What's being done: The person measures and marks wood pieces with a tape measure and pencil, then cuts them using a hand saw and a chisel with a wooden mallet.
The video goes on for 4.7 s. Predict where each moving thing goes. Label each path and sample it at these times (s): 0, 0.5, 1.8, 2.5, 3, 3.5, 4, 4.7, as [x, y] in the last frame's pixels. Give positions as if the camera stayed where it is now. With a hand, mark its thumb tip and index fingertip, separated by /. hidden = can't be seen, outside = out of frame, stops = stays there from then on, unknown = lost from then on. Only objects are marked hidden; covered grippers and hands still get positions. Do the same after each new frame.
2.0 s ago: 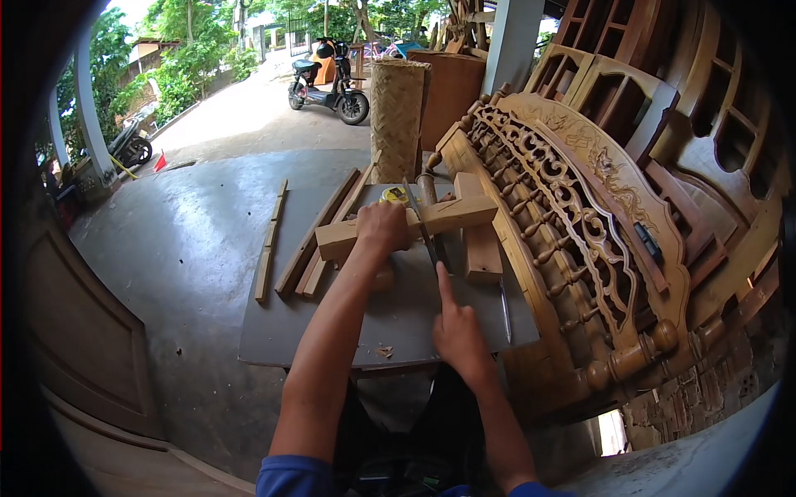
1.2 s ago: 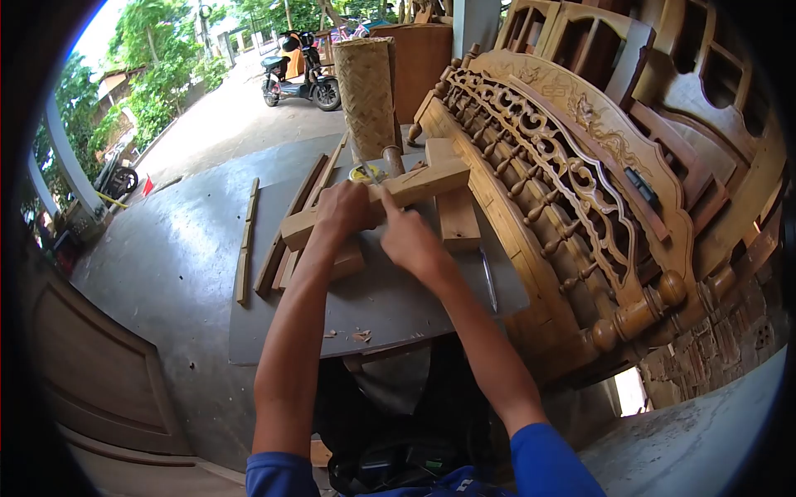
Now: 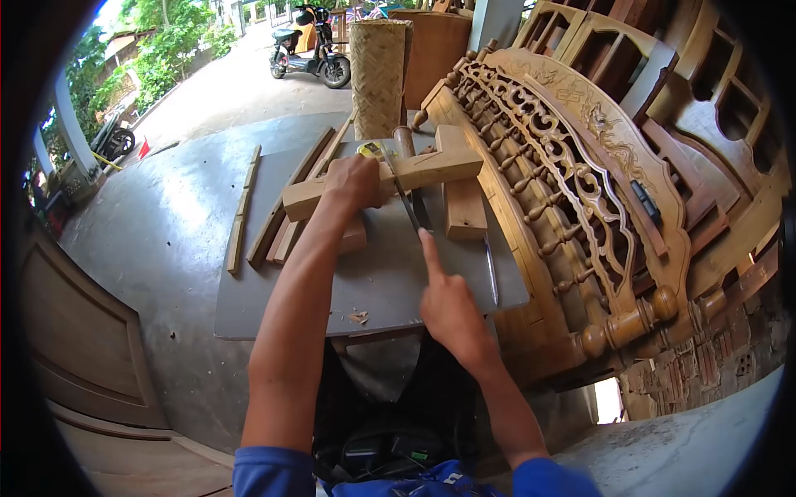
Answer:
long metal saw blade: [403, 195] [392, 161] [374, 125] [369, 121] [400, 194] [400, 201] [402, 206] [376, 123]
left hand: [376, 199]/[362, 183] [376, 195]/[363, 179] [370, 197]/[363, 184] [375, 178]/[362, 174] [382, 191]/[361, 178] [380, 195]/[359, 179] [379, 193]/[360, 179] [378, 188]/[371, 177]
right hand: [428, 282]/[426, 223] [409, 251]/[410, 198] [393, 197]/[397, 148] [384, 192]/[393, 145] [433, 304]/[428, 240] [422, 302]/[420, 239] [426, 313]/[427, 252] [392, 197]/[399, 148]

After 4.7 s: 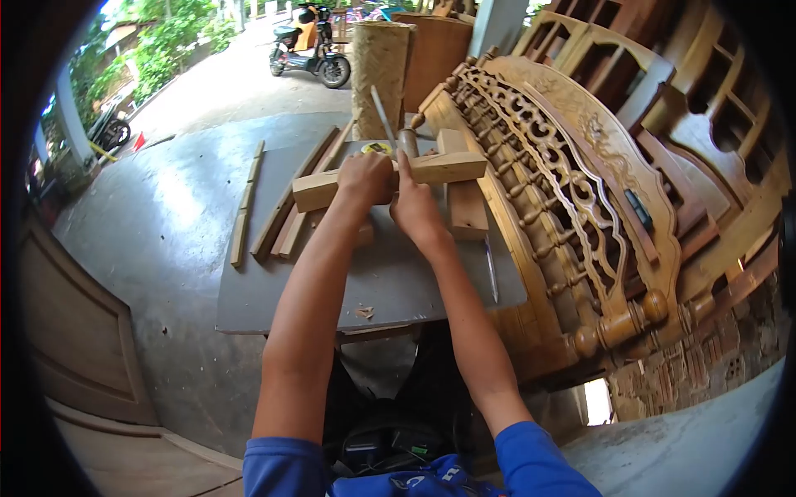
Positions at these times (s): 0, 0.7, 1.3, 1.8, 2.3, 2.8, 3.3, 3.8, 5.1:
long metal saw blade: [387, 124] [371, 126] [383, 131] [381, 126] [468, 231] [427, 184] [393, 153] [390, 164] [383, 150]
left hand: [385, 188]/[377, 177] [373, 177]/[368, 171] [374, 177]/[369, 165] [372, 176]/[368, 164] [389, 197]/[368, 175] [382, 191]/[367, 171] [383, 185]/[367, 171] [379, 189]/[366, 176] [372, 191]/[363, 176]
right hand: [399, 196]/[407, 150] [392, 192]/[393, 149] [392, 190]/[396, 146] [388, 181]/[391, 142] [491, 341]/[501, 295] [444, 264]/[449, 238] [410, 233]/[412, 185] [408, 242]/[412, 194] [402, 211]/[403, 170]

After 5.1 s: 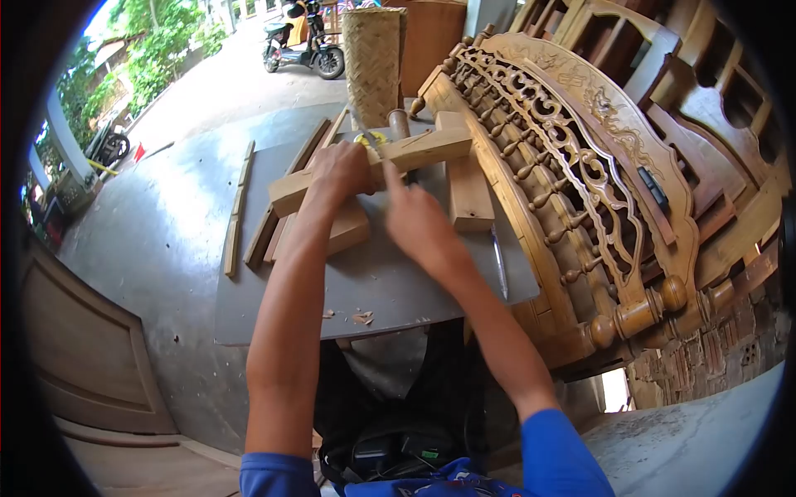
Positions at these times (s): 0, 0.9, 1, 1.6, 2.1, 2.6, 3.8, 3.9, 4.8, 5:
long metal saw blade: [371, 140] [385, 180] [355, 128] [465, 198] [401, 183] [378, 141] [367, 133] [360, 116] [355, 125] [393, 203]
right hand: [396, 205]/[395, 161] [421, 275]/[418, 221] [387, 195]/[386, 150] [492, 326]/[504, 261] [429, 308]/[434, 246] [400, 221]/[400, 170] [390, 194]/[387, 149] [382, 179]/[383, 140] [381, 179]/[381, 140] [431, 292]/[425, 231]

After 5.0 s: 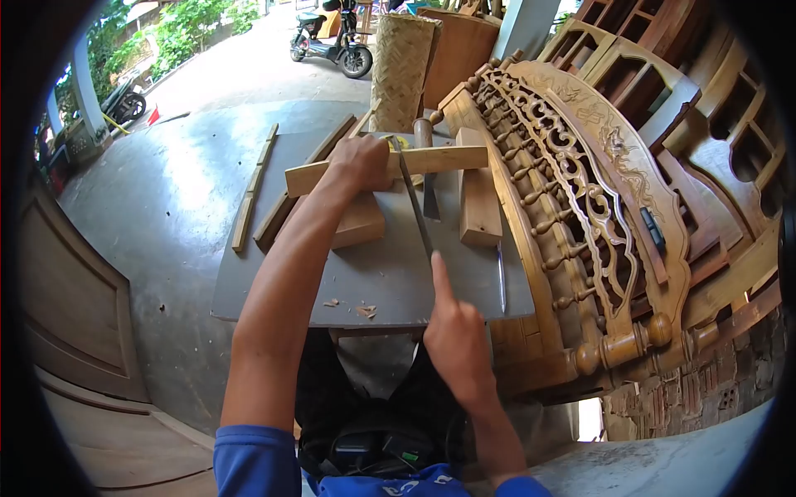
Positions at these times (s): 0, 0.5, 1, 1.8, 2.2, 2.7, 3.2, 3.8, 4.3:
long metal saw blade: [415, 205] [422, 204] [413, 202] [437, 249] [432, 195] [406, 142] [427, 222] [404, 147] [412, 172]
left hand: [383, 175]/[371, 162] [381, 180]/[370, 164] [377, 181]/[368, 166] [391, 187]/[381, 166] [390, 195]/[378, 174] [390, 190]/[381, 168] stops
right hand: [438, 295]/[441, 236] [448, 305]/[447, 245] [440, 300]/[438, 240] [473, 363]/[471, 305] [456, 316]/[465, 256] [417, 224]/[426, 181] [449, 330]/[450, 272] [422, 225]/[431, 183] [434, 249]/[441, 208]

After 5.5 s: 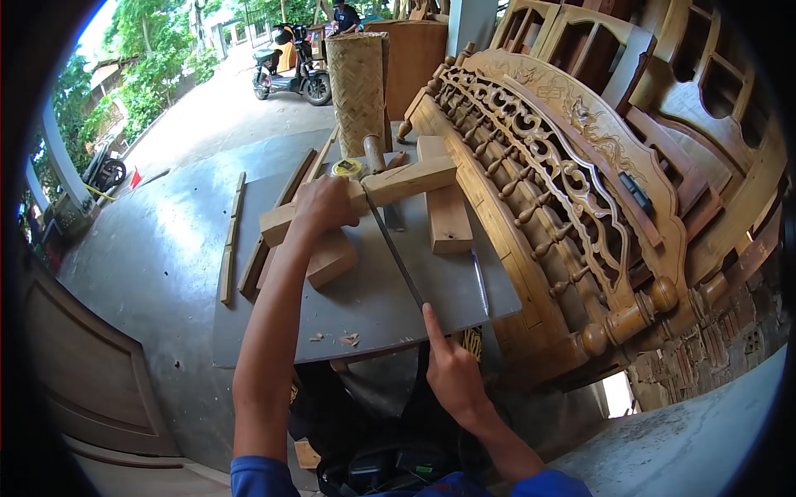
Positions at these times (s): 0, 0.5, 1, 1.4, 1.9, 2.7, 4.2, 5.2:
long metal saw blade: [396, 252] [360, 174] [352, 168] [342, 162] [542, 203] [380, 199] [347, 151] [380, 224]
right hand: [437, 352]/[431, 305] [377, 244]/[380, 205] [378, 234]/[375, 191] [374, 215]/[366, 177] [580, 340]/[584, 281] [401, 287]/[405, 237] [380, 219]/[375, 177] [428, 321]/[413, 272]

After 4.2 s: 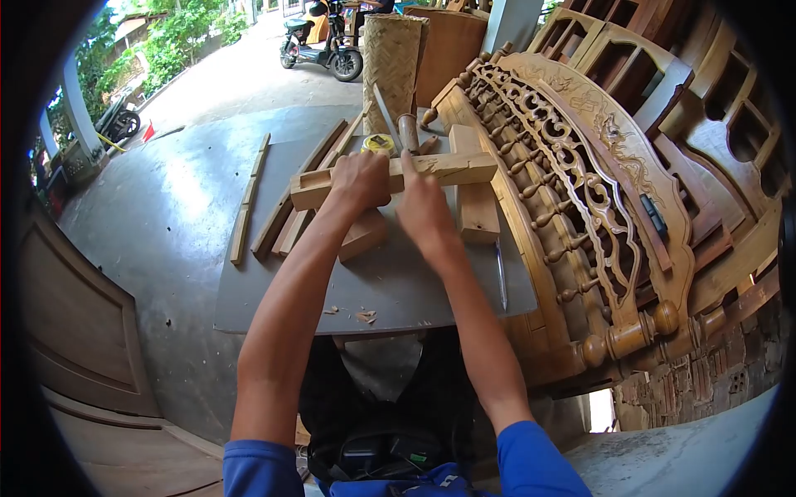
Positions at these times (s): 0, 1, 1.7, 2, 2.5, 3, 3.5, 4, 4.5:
long metal saw blade: [391, 124] [418, 202] [384, 131] [392, 141] [381, 126] [473, 235] [429, 217] [398, 148] [544, 311]
left hand: [376, 188]/[376, 176] [374, 188]/[373, 178] [373, 185]/[372, 168] [374, 185]/[374, 165] [373, 185]/[373, 163] [373, 198]/[372, 181] [390, 209]/[378, 186] stops
right hand: [414, 198]/[415, 155] [451, 307]/[445, 256] [418, 210]/[414, 162] [424, 224]/[418, 175] [413, 198]/[410, 153] [489, 341]/[500, 296] [449, 335]/[462, 279] [418, 204]/[419, 162] [593, 388]/[608, 337]

